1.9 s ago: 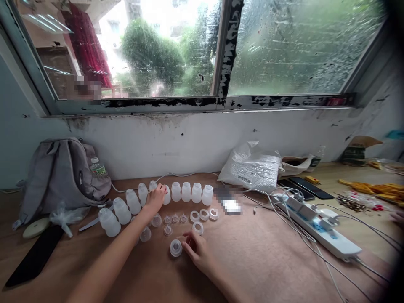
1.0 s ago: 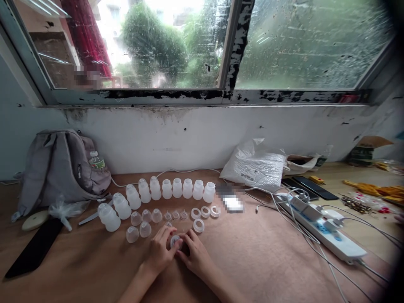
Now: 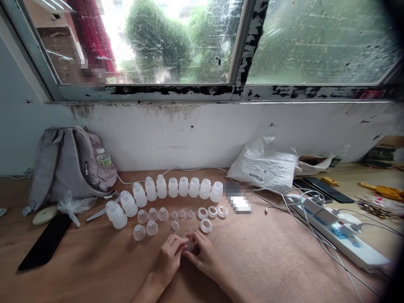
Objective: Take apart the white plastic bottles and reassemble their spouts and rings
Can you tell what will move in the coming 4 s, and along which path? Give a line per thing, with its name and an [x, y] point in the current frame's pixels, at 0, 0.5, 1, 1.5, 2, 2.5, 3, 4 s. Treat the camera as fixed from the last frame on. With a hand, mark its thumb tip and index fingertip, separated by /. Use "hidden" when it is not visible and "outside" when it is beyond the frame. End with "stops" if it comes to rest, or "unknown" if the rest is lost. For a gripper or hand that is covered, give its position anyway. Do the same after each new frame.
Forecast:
white screw ring: [190, 247] [191, 251] [201, 230] [221, 216] [220, 218] [218, 223] stops
clear silicone spout: [188, 245] [190, 248] [190, 229] [187, 229] [185, 228] [186, 229] [184, 227] [184, 223]
left hand: [183, 244]/[189, 244] [184, 246]/[191, 246] [185, 233]/[189, 230] [180, 227]/[182, 222] [184, 228]/[191, 223] [186, 241]/[192, 232] stops
right hand: [187, 252]/[186, 239] [187, 256]/[189, 251] [202, 232]/[200, 227] [219, 216]/[221, 211] [217, 218]/[219, 212] [217, 226]/[217, 219] stops

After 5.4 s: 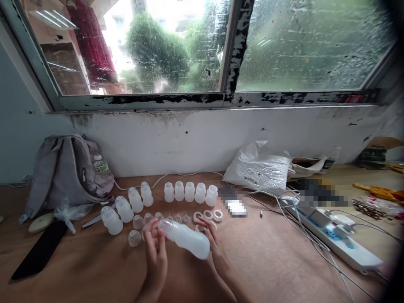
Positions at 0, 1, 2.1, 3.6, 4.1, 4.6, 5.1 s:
white plastic bottle: [191, 242] [193, 254] [192, 252] [205, 238] [204, 240] [198, 248] [194, 266]
white screw ring: [171, 230] [178, 256] [175, 253] [190, 237] [189, 237] [183, 249] [180, 267]
clear silicone spout: [163, 225] hidden hidden [183, 235] [182, 238] hidden hidden
clear dome cap: [163, 225] [173, 255] [170, 253] [158, 238] [158, 233] stops
left hand: [159, 230]/[156, 221] [176, 244]/[181, 258] [168, 239]/[178, 252] [162, 234]/[153, 230] [162, 234]/[160, 225] [178, 252]/[182, 235] [186, 275]/[186, 269]
right hand: [208, 228]/[200, 219] [198, 241]/[199, 247] [201, 247]/[197, 244] [214, 232]/[210, 229] [212, 233]/[209, 230] [204, 243]/[201, 241] [199, 265]/[195, 259]

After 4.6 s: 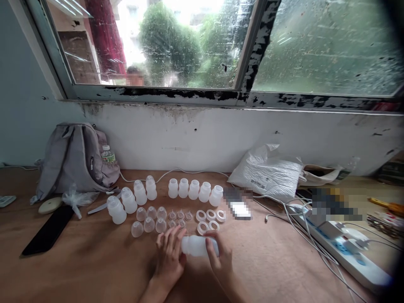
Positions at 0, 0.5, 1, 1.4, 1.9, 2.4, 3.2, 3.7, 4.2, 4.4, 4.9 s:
white plastic bottle: [201, 246] [196, 262] [189, 246] [190, 246] [197, 238] [201, 236] [208, 224] [193, 233] [179, 206] [166, 193] [163, 191]
white screw ring: [203, 228] [203, 228] [203, 228] [203, 228] [203, 228] [203, 228] [203, 228] [203, 228] [186, 251] [185, 250] [200, 230]
white screw ring: [186, 245] [181, 262] [174, 249] [174, 248] [174, 241] [171, 239] [172, 245] stops
left hand: [180, 247]/[186, 231] [186, 270]/[186, 264] [173, 253]/[177, 247] [175, 253]/[177, 240] [183, 245]/[180, 236] [174, 235]/[171, 234] [175, 237]/[172, 227] [183, 216]/[185, 214] [177, 196]/[175, 197] [166, 186]/[164, 187] [163, 186]/[163, 188]
right hand: [208, 241]/[205, 239] [202, 262]/[197, 256] [200, 251]/[196, 246] [199, 249]/[194, 238] [209, 234]/[203, 226] [206, 232]/[207, 222] [220, 221]/[209, 227] [201, 229]/[188, 242] [190, 247]/[189, 247] [188, 258]/[188, 256] [204, 235]/[201, 235]

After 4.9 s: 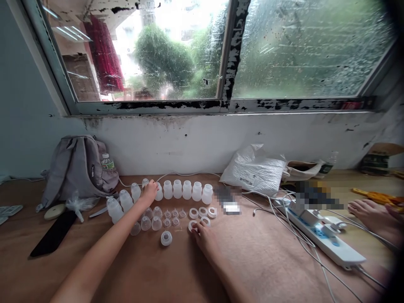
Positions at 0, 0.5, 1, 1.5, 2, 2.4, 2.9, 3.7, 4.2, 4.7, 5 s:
white screw ring: [166, 239] [166, 239] [167, 236] [182, 233] [186, 231] [199, 220] [217, 213] [215, 220] [216, 222] [215, 222] [210, 222]
clear silicone spout: [166, 236] [166, 236] [167, 234] [180, 231] [183, 231] [182, 226] stops
left hand: [158, 187]/[158, 190] [161, 187]/[159, 183] [172, 232]/[170, 228] [178, 228]/[180, 229] [179, 227]/[183, 228] [179, 228]/[184, 226] [184, 222]/[184, 217] [184, 222]/[184, 218] [183, 220]/[183, 212] [175, 218]/[175, 213] [175, 219]/[177, 215]
right hand: [195, 229]/[193, 230] [195, 226]/[191, 226] [189, 235]/[184, 234] [185, 237]/[183, 226] [187, 236]/[186, 226] [200, 218]/[196, 214] [214, 213]/[218, 208] [214, 222]/[217, 221] [215, 223]/[216, 219] [214, 224]/[215, 217] [202, 220]/[201, 219]

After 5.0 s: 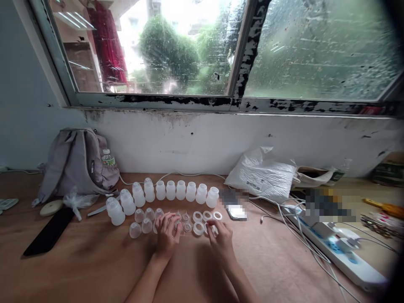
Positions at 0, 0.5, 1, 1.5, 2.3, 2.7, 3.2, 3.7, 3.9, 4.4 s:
white plastic bottle: [150, 192] [150, 192] [150, 192] [150, 193] [163, 277] [143, 295] [107, 293] [127, 282] [153, 276] [154, 292]
white screw ring: [148, 185] [148, 185] [148, 185] [156, 205] [176, 262] [162, 272] [118, 258] [133, 257] [160, 254] [164, 258]
clear silicone spout: hidden hidden hidden hidden [184, 255] [171, 263] [120, 246] [133, 247] [162, 247] [167, 246]
clear dome cap: [148, 181] [148, 181] [148, 181] [157, 200] [186, 255] [173, 263] [154, 252] [135, 243] stops
left hand: [179, 224]/[181, 219] [158, 237]/[165, 238] [155, 234]/[161, 234] [150, 229]/[151, 222] [165, 296]/[163, 286] outside/[149, 301] [114, 279]/[117, 279] [137, 281]/[134, 271] [161, 286]/[157, 272] [158, 288]/[166, 290]
right hand: [208, 226]/[206, 225] [191, 226]/[190, 226] [163, 195]/[161, 186] [148, 192]/[148, 183] [184, 263]/[183, 249] [168, 273]/[169, 254] [155, 259]/[155, 246] [138, 249]/[141, 246] [149, 251]/[157, 259] [178, 245]/[181, 243]

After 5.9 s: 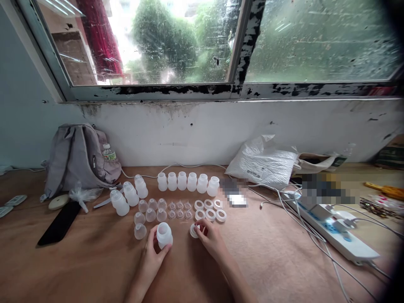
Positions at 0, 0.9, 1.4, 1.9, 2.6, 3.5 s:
white plastic bottle: [164, 237] [159, 190] [153, 186] [150, 187] [146, 188] [146, 188]
white screw ring: [195, 231] [195, 231] [195, 232] [195, 231] [184, 236] [160, 236]
clear silicone spout: [196, 227] [196, 228] [196, 229] [196, 228] [187, 233] [191, 232]
left hand: [170, 242]/[162, 228] [158, 186]/[156, 181] [157, 180]/[156, 176] unknown
right hand: [196, 227]/[195, 228] [196, 228]/[195, 228] [196, 229]/[195, 228] [195, 231]/[195, 227] [190, 236]/[188, 234] [192, 235]/[190, 229]

